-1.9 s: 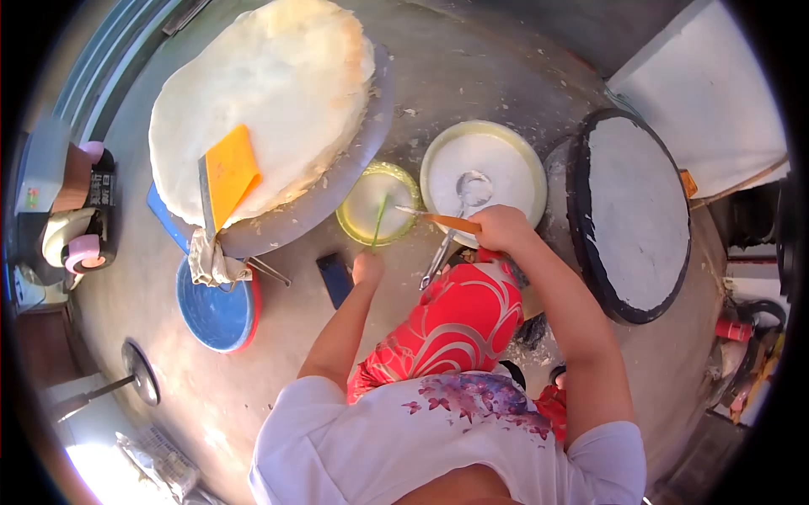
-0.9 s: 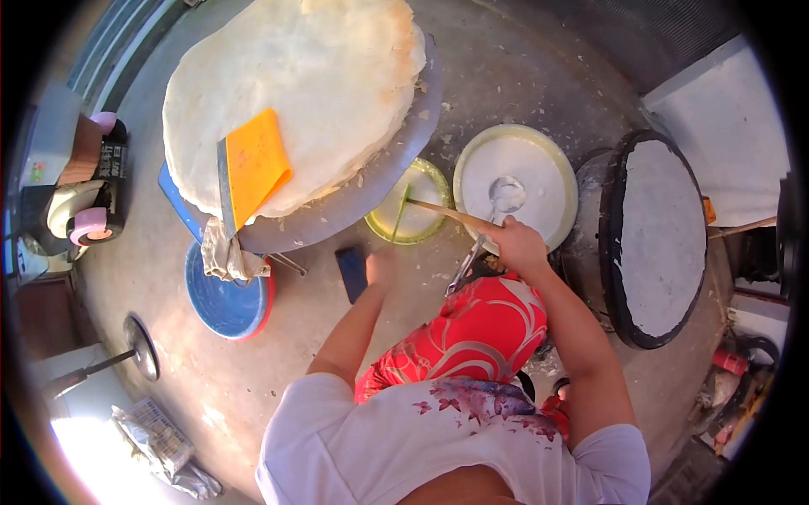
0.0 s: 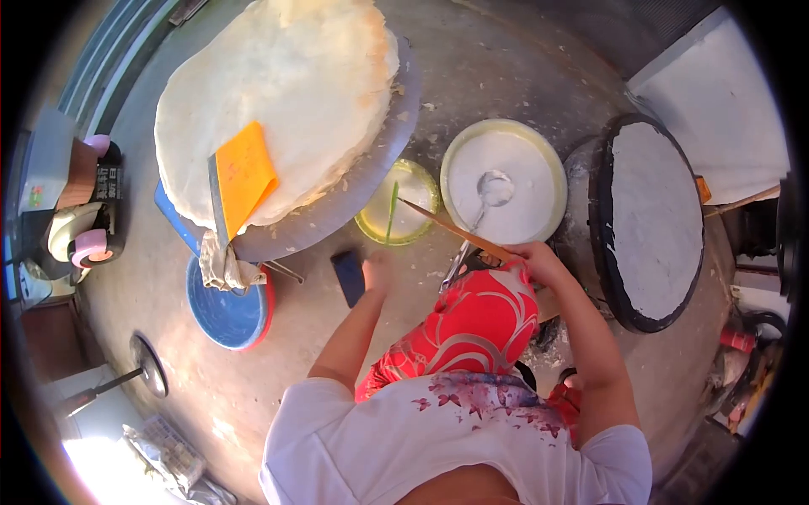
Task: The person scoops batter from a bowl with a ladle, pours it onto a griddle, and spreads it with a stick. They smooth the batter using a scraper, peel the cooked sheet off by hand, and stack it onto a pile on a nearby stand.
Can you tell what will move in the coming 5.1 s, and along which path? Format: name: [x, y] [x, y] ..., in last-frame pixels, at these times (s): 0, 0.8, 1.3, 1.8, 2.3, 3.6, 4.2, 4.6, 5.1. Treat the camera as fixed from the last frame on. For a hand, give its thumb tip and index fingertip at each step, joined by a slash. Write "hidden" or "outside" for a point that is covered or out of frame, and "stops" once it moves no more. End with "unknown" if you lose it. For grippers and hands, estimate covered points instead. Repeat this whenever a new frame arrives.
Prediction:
long wooden spreading stick: [459, 231] [557, 257] [645, 319] [646, 323] [629, 309] [587, 252] [530, 218] stops
green plastic brush: [392, 212] [401, 231] stops
orange scraper with metal edge: [241, 179] [241, 179] [241, 179] [241, 179] [241, 179] [241, 179] [241, 179] [248, 161] [262, 144]
left hand: [384, 253]/[387, 257] [415, 261]/[408, 246] [492, 324]/[495, 287] [516, 347]/[520, 308] unknown
right hand: [509, 257]/[501, 251] [588, 325]/[589, 307] [625, 377]/[630, 366] [620, 378]/[629, 368] [612, 373]/[616, 361] [595, 331]/[601, 311] [516, 289]/[533, 267] [527, 325]/[530, 312] [545, 326]/[549, 311]

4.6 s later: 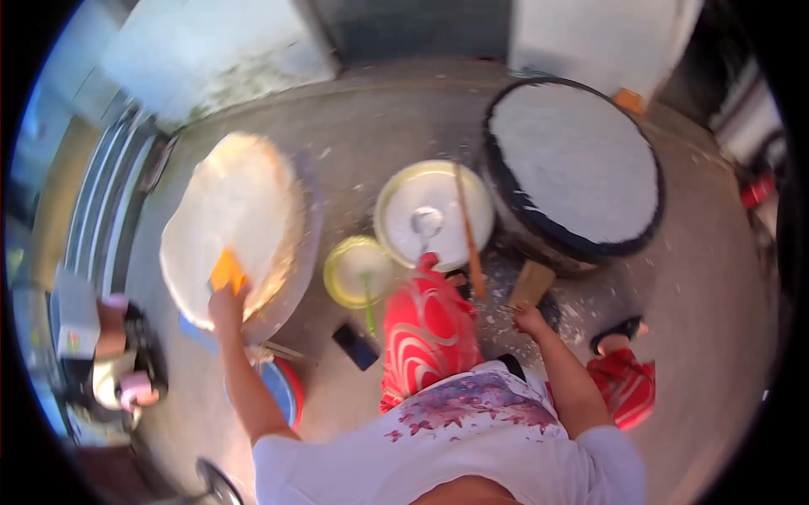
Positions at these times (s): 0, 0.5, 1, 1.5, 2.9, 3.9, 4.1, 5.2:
orange scraper with metal edge: [227, 273] [216, 250] [535, 280] [665, 227] [535, 69] [645, 196] [666, 231] [531, 198]
left hand: [246, 286]/[234, 293] [197, 276]/[189, 267] [497, 302]/[518, 278] [459, 296]/[452, 265] [480, 226]/[467, 208] [460, 289]/[454, 265] [459, 290]/[453, 268] [453, 294]/[451, 269]
right hand: [514, 317]/[514, 306] [498, 304]/[498, 290] [547, 292]/[555, 274] [670, 232]/[685, 229] [550, 67]/[540, 53] [650, 204]/[662, 201] [667, 234]/[676, 236] [549, 220]/[544, 206]

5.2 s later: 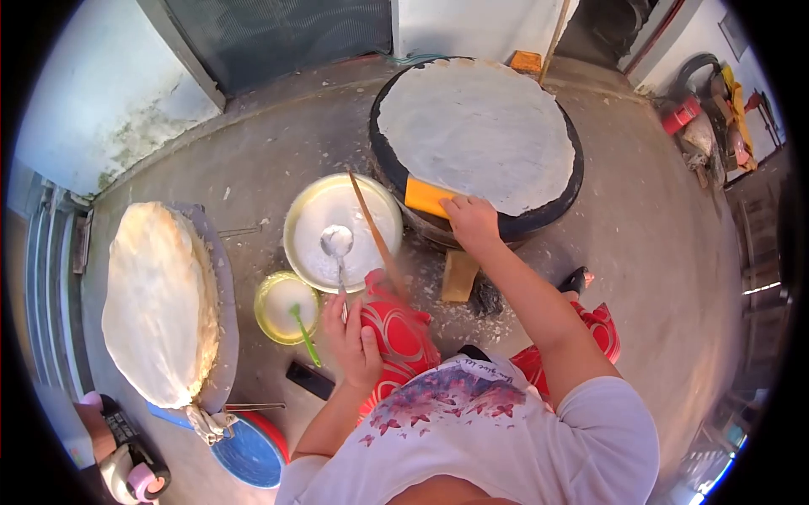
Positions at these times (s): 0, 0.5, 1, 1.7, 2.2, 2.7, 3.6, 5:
orange scraper with metal edge: [430, 198] [384, 167] [514, 210] [501, 268] [505, 266] [502, 259] [505, 273] [500, 286]
large thin round pancake sheet: [477, 134] [477, 134] [477, 134] [477, 134] [483, 121] [503, 105] [469, 178] [487, 161]
left hand: [368, 327]/[359, 302] [369, 323]/[360, 298] [380, 321]/[375, 295] [441, 212]/[453, 190] [462, 148]/[460, 144] [502, 93]/[504, 90] [392, 205]/[390, 204] [505, 217]/[488, 204]
right hand: [455, 215]/[446, 203] [416, 181]/[417, 173] [523, 215]/[528, 211] [518, 273]/[520, 261] [520, 275]/[525, 265] [518, 273]/[524, 263] [521, 283]/[524, 269] [517, 300]/[520, 289]

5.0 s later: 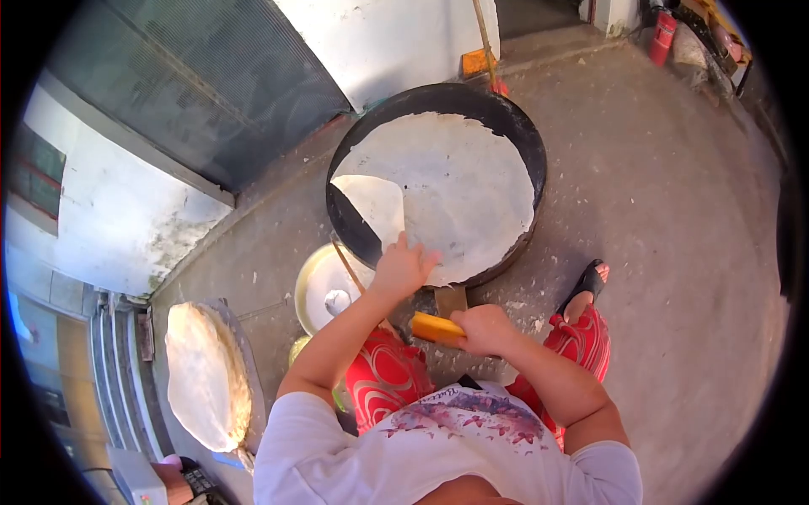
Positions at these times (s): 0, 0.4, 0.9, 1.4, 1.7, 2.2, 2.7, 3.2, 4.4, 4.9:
orange scraper with metal edge: [437, 330] [440, 328] [442, 327] [454, 330] [458, 325] [495, 334] [509, 333] [504, 333] [273, 354] [353, 278]
large thin round pancake sheet: [436, 194] [429, 205] [433, 195] [433, 196] [433, 197] [426, 201] [410, 230] [397, 245] [209, 374] [207, 376]
left hand: [433, 259]/[419, 249] [442, 262]/[441, 235] [432, 244]/[428, 210] [377, 282]/[390, 247] [374, 278]/[384, 260] [374, 277]/[378, 269] [343, 304]/[346, 294] [298, 314]/[299, 309] [221, 446]/[214, 436] [222, 445]/[212, 435]
right hand: [459, 341]/[464, 328] [463, 337]/[465, 326] [464, 339]/[466, 325] [463, 337]/[466, 319] [463, 329]/[469, 312] [501, 301]/[510, 301] [514, 297]/[532, 251] [517, 300]/[503, 286] [231, 338]/[219, 329] [313, 255]/[311, 242]

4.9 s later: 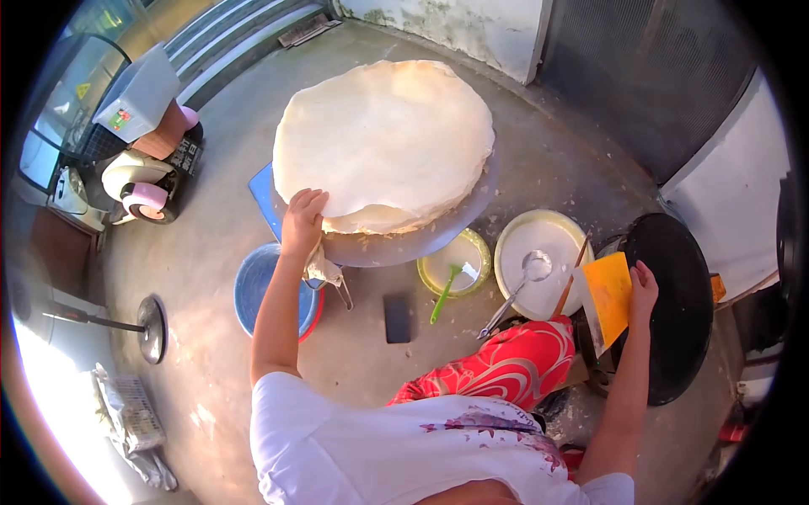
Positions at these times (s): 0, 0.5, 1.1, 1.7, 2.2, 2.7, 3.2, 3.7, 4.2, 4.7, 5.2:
long wooden spreading stick: [570, 280] [570, 280] [570, 280] [570, 280] [565, 289] [653, 332] [587, 289] [502, 277] [520, 282] [585, 303] [610, 341]
green plastic brush: [445, 293] [445, 293] [445, 293] [445, 293] [445, 293] [445, 293] [456, 277] [453, 276] [451, 273] [455, 304] [455, 304]
orange scraper with metal edge: [604, 300] [614, 308] [660, 351] [491, 183] [364, 189] stops
left hand: [318, 215]/[326, 196] [358, 210]/[360, 187] [395, 230]/[397, 210] [449, 211]/[459, 212] [325, 213]/[342, 209] [457, 273]/[443, 251] [458, 302]/[453, 276] [440, 304]/[439, 305] [438, 300]/[435, 304] [517, 298]/[518, 308] [498, 286]/[492, 284]
right hand: [633, 271]/[638, 261] [636, 292]/[629, 295] [663, 359]/[665, 363] [557, 255]/[561, 233] [546, 326]/[544, 324] [640, 386]/[656, 371] [604, 346]/[610, 326] [528, 292]/[522, 285] [557, 311]/[555, 300] [599, 369]/[606, 356] [606, 414]/[609, 409]

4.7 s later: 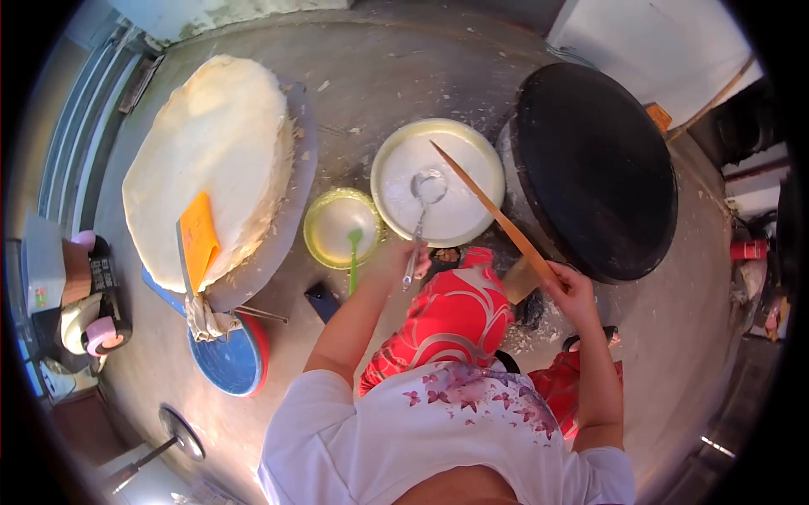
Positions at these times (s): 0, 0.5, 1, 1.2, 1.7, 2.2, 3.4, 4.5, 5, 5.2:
long wooden spreading stick: [496, 212] [554, 238] [552, 245] [558, 247] [552, 249] [550, 252] [544, 250] [549, 245] stops
metal ladle: [420, 220] [414, 213] [417, 166] [421, 211] [401, 176] [424, 182] [434, 183] [432, 188] [429, 222] [439, 228]
left hand: [418, 239]/[426, 248] [392, 236]/[386, 236] [404, 204]/[397, 206] [395, 233]/[390, 234] [386, 204]/[381, 205] [417, 213]/[412, 214] [427, 215]/[420, 220] [422, 228]/[415, 227] [421, 244]/[415, 253] [430, 248]/[436, 256]
right hand: [546, 284]/[548, 265] [582, 323]/[584, 314] [578, 325]/[582, 321] [581, 325]/[584, 322] [576, 328]/[579, 324] [575, 326]/[578, 322] [566, 325]/[570, 320] [570, 325]/[574, 321] stops

